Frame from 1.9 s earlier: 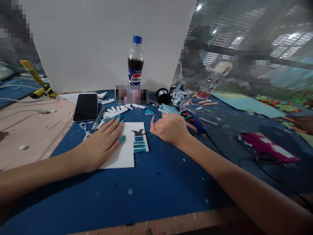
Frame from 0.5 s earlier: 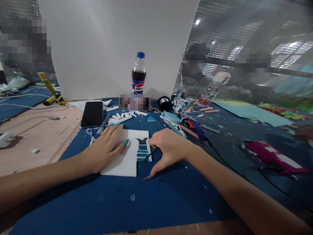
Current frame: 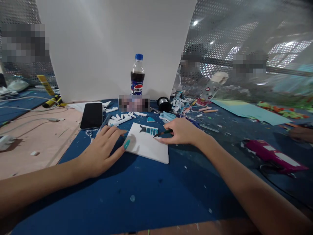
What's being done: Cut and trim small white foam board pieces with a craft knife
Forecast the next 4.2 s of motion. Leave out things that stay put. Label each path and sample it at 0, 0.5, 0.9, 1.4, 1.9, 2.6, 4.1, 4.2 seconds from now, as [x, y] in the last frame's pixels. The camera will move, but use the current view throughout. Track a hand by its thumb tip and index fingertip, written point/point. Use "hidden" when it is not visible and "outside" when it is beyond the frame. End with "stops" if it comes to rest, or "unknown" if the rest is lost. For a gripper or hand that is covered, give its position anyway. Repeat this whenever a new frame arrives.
white foam board with teal striped pattern: [147, 144] [152, 146] [152, 146] [148, 150] stops
green craft knife: [164, 133] [166, 129] [162, 132] [161, 128] [156, 132] [153, 132] hidden hidden
small foam piece with black shape: [143, 129] [142, 133] [141, 133] [139, 136] stops
left hand: [125, 145]/[128, 135] [125, 154]/[135, 143] [123, 155]/[135, 146] [132, 160]/[129, 128] [132, 161]/[130, 131] [131, 162]/[130, 131] [132, 164]/[131, 134] unknown
right hand: [160, 139]/[173, 136] [165, 132]/[165, 129] [161, 134]/[161, 132] [155, 133]/[158, 126] [152, 128]/[162, 137] [152, 129]/[156, 136] stops

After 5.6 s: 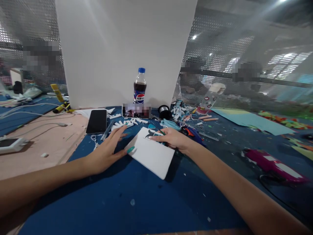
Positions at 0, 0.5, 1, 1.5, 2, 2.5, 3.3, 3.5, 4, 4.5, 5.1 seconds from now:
white foam board with teal striped pattern: [152, 153] [137, 156] [139, 159] [139, 162] [140, 161] [137, 155] [142, 156] stops
green craft knife: hidden [158, 144] [169, 157] [165, 132] [153, 132] [165, 126] [164, 141] [163, 162] [161, 151] [160, 145] [157, 134]
small foam piece with black shape: [148, 135] [142, 135] [142, 137] [144, 138] [145, 138] [159, 132] [146, 136] [134, 141] [141, 172] [143, 166] [128, 142]
left hand: [129, 149]/[128, 126] [130, 178]/[130, 128] [129, 185]/[132, 130] [129, 186]/[135, 131] [130, 185]/[136, 133] [133, 167]/[135, 132] [130, 154]/[131, 130] [132, 148]/[132, 127] [133, 142]/[138, 129] [140, 172]/[154, 153] [133, 146]/[133, 140]

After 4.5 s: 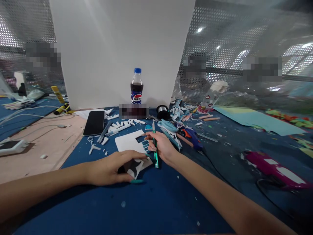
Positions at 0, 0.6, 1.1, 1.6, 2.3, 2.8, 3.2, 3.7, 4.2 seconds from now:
green craft knife: [155, 146] [151, 135] [152, 131] [153, 123] [145, 130] [146, 127] [148, 132] [141, 141] [141, 142]
small foam piece with black shape: [135, 168] [123, 143] [121, 143] [122, 143] [122, 141] [121, 140] [121, 140] [122, 137] [123, 138]
left hand: [132, 173]/[146, 155] [127, 148]/[128, 142] [123, 143]/[128, 137] [125, 145]/[130, 138] [127, 146]/[128, 136] [127, 144]/[129, 132] [125, 142]/[130, 129] [124, 141]/[128, 129] [126, 145]/[128, 128]
right hand: [148, 132]/[147, 134] [144, 133]/[146, 134] [149, 129]/[146, 129] [150, 129]/[149, 129] [146, 132]/[142, 138] [146, 132]/[143, 138] [144, 137]/[149, 141] [141, 143]/[145, 147] [143, 143]/[143, 148]

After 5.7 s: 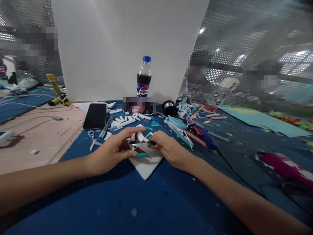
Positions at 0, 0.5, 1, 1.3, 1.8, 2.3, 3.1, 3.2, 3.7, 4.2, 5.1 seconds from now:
green craft knife: [149, 144] [149, 145] [149, 147] [148, 148] [148, 150] [149, 145] [150, 145] [151, 144] [151, 145] [151, 147] [148, 150]
small foam piece with black shape: [139, 138] [139, 139] [141, 141] [141, 143] [141, 145] [139, 140] [140, 141] [140, 139] [140, 142] [140, 143] [141, 147]
left hand: [136, 151]/[143, 130] [135, 152]/[145, 131] [135, 152]/[146, 135] [136, 154]/[148, 137] [136, 155]/[151, 140] [135, 149]/[139, 132] [132, 147]/[140, 135] [133, 146]/[140, 134] [133, 146]/[144, 132] [133, 148]/[146, 135] [134, 151]/[147, 141]
right hand: [155, 143]/[153, 148] [154, 144]/[153, 149] [155, 145]/[151, 149] [152, 145]/[150, 151] [152, 148]/[146, 151] [152, 144]/[151, 149] [153, 144]/[151, 149] [154, 143]/[151, 147] [154, 143]/[153, 148] [154, 145]/[152, 149] [152, 146]/[151, 151]

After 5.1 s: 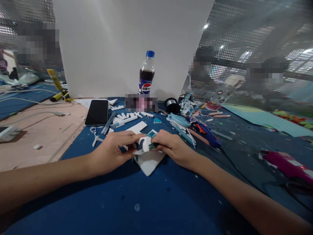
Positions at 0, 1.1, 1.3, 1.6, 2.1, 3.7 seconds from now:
green craft knife: [151, 147] [151, 145] [151, 144] [153, 141] [151, 143] [151, 143]
left hand: [137, 148]/[151, 138] [138, 147]/[143, 134] [137, 145]/[142, 136] [138, 145]/[142, 135] [138, 147]/[145, 137] [137, 145]/[145, 138]

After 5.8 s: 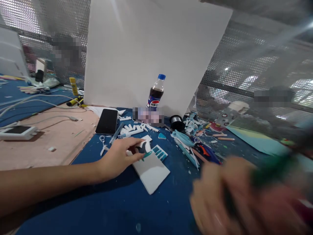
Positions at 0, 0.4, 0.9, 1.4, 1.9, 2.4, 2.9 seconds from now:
green craft knife: [271, 168] [168, 155] [162, 146] [159, 156] [158, 154] [158, 153] [159, 156]
small foam piece with black shape: [144, 147] [144, 152] [148, 157] [149, 161] [149, 160] [149, 159] [149, 162]
left hand: [142, 152]/[146, 144] [144, 160]/[144, 153] [143, 159]/[151, 147] [144, 162]/[152, 150] [144, 162]/[153, 151] stops
right hand: [207, 177]/[190, 178] [169, 156]/[166, 160] [171, 154]/[163, 163] [167, 157]/[167, 170] [167, 157]/[166, 167] [166, 156]/[167, 167] [165, 159]/[167, 168]

